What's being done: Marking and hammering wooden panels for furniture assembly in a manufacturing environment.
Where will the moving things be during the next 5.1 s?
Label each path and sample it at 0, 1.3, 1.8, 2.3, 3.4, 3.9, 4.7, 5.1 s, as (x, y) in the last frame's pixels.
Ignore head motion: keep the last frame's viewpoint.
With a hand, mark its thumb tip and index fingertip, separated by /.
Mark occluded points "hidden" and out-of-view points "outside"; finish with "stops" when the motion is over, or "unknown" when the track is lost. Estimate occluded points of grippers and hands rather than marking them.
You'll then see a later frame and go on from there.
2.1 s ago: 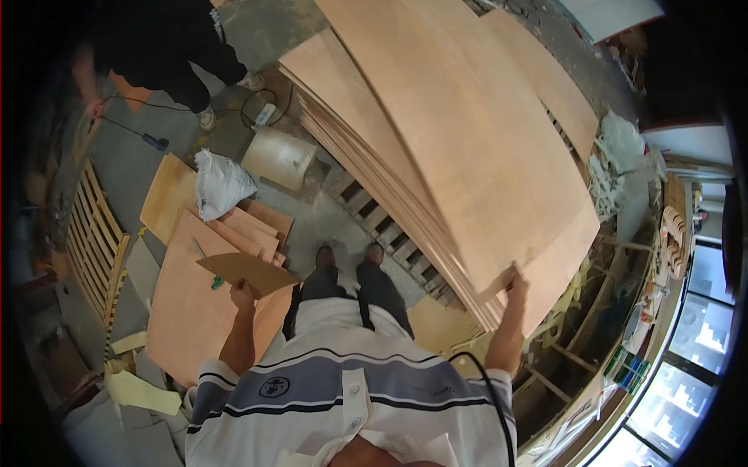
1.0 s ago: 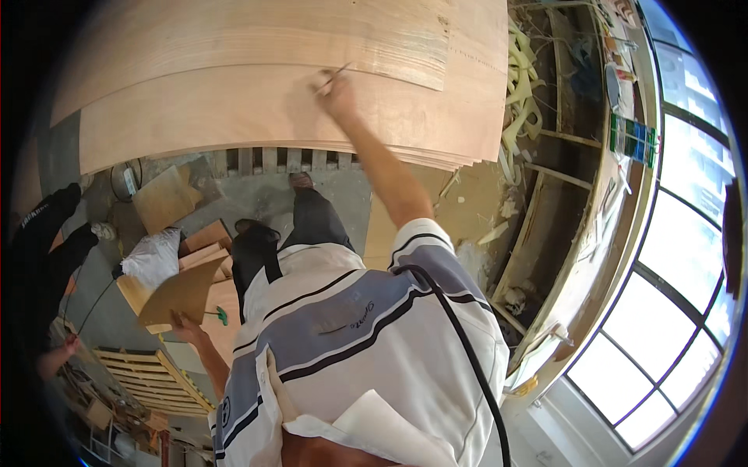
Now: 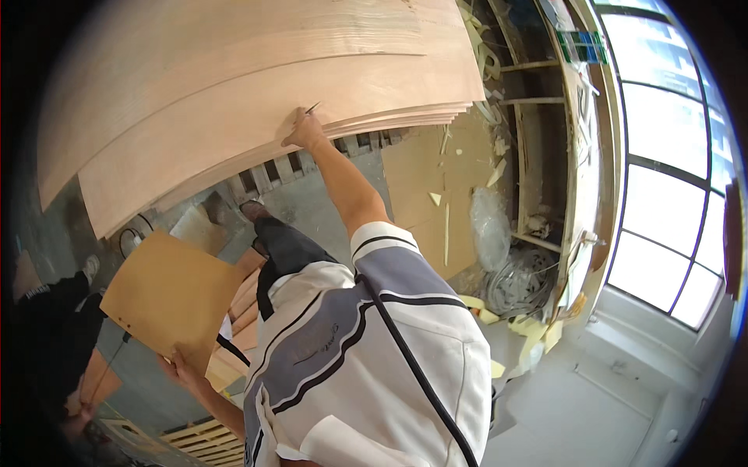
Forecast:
tan square template board: (171, 297) (177, 252) (249, 171) (238, 143) (186, 158) (194, 160) (182, 163) (200, 158)
thin marking pen: (310, 110) (402, 67) (406, 44) (346, 84) (280, 100) (245, 132) (228, 140) (231, 133)
large plywood sheet: (216, 41) (253, 9) (264, 18) (235, 7) (235, 7) (142, 37) (161, 39) (166, 14)
left hand: (170, 350)/(157, 346) (177, 318)/(154, 318) (247, 240)/(214, 242) (215, 226)/(196, 216) (155, 207)/(142, 211) (66, 192)/(74, 204) (49, 167)/(56, 165) (59, 116)/(64, 123)
right hand: (284, 145)/(298, 115) (363, 66)/(398, 59) (370, 41)/(396, 38) (329, 88)/(332, 84) (245, 125)/(265, 92) (212, 158)/(233, 126) (195, 164)/(223, 133) (205, 155)/(230, 130)

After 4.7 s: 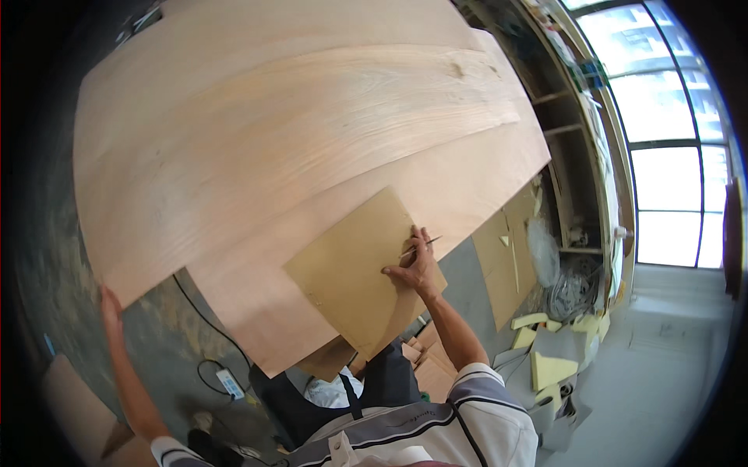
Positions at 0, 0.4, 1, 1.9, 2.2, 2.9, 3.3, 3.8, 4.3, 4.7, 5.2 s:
tan square template board: (363, 271) (381, 261) (301, 278) (288, 274) (284, 270) (282, 265) (284, 270) (290, 278) (284, 272) (285, 267) (282, 278)
thin marking pen: (425, 244) (433, 238) (374, 258) (382, 281) (384, 282) (387, 282) (388, 282) (386, 285) (385, 282) (387, 283) (364, 246)
large plywood sheet: (269, 117) (302, 85) (318, 138) stops
left hand: (102, 282)/(109, 277) (110, 215)/(117, 224) (320, 363)/(280, 347) (289, 360)/(265, 346) (288, 360)/(264, 346) (270, 346)/(250, 339) (257, 340)/(242, 329) (256, 340)/(247, 330) (282, 365)/(257, 339) (275, 349)/(260, 332) (267, 315)/(270, 285)
right hand: (385, 271)/(411, 236) (397, 260)/(418, 232) (321, 284)/(355, 249) (363, 312)/(364, 285) (362, 309)/(366, 288) (357, 306)/(366, 286) (355, 305)/(366, 286) (365, 313)/(367, 292) (368, 307)/(364, 286) (368, 309)/(369, 292) (372, 250)/(359, 238)

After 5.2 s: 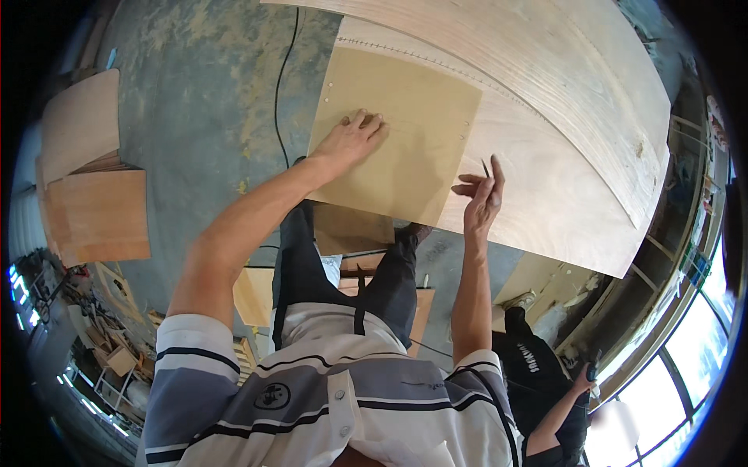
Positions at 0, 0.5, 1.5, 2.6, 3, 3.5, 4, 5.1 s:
thin marking pen: (486, 172) (479, 149) (483, 138) (477, 151) (476, 149) (476, 148) (387, 80) (394, 79)
left hand: (357, 148)/(384, 129) (357, 148)/(394, 134) (359, 148)/(397, 137) (358, 146)/(398, 136) (356, 147)/(398, 136) (360, 148)/(398, 136) (381, 159)/(391, 151) (376, 159)/(391, 145)
right hand: (490, 179)/(486, 163) (477, 144)/(479, 143) (480, 134)/(478, 133) (476, 148)/(478, 148) (477, 146)/(478, 146) (474, 146)/(475, 146) (368, 82)/(370, 79) (370, 79)/(372, 77)

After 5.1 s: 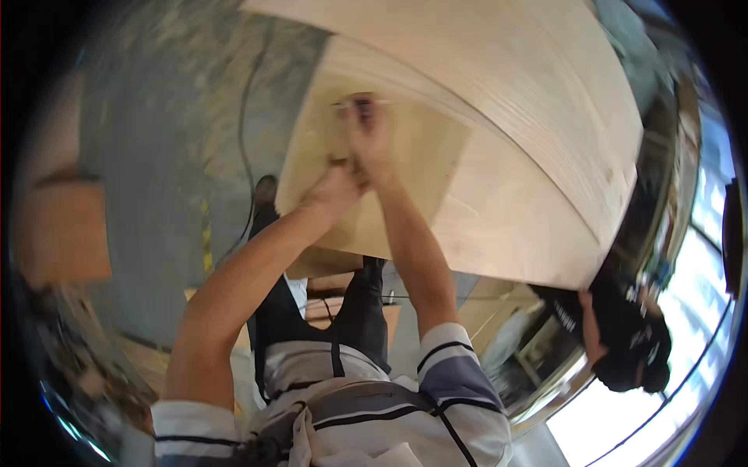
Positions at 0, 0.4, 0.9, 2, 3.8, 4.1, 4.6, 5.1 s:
tan square template board: (372, 166) (372, 166) (372, 166) (372, 166) (328, 162) (310, 158) (237, 85) (223, 107)
thin marking pen: (358, 103) (317, 107) (326, 113) (323, 123) (404, 208) (392, 217) (360, 286) (350, 316)
left hand: (337, 190)/(352, 173) (358, 157)/(372, 149) (344, 155)/(369, 155) (349, 153)/(367, 149) (267, 205)/(256, 194) (242, 201)/(241, 199) (142, 110)/(151, 106) (156, 181)/(182, 135)
right hand: (330, 104)/(332, 100) (308, 112)/(311, 107) (314, 113)/(313, 110) (309, 130)/(306, 124) (379, 216)/(396, 203) (363, 222)/(381, 211) (333, 280)/(363, 278) (331, 325)/(329, 311)

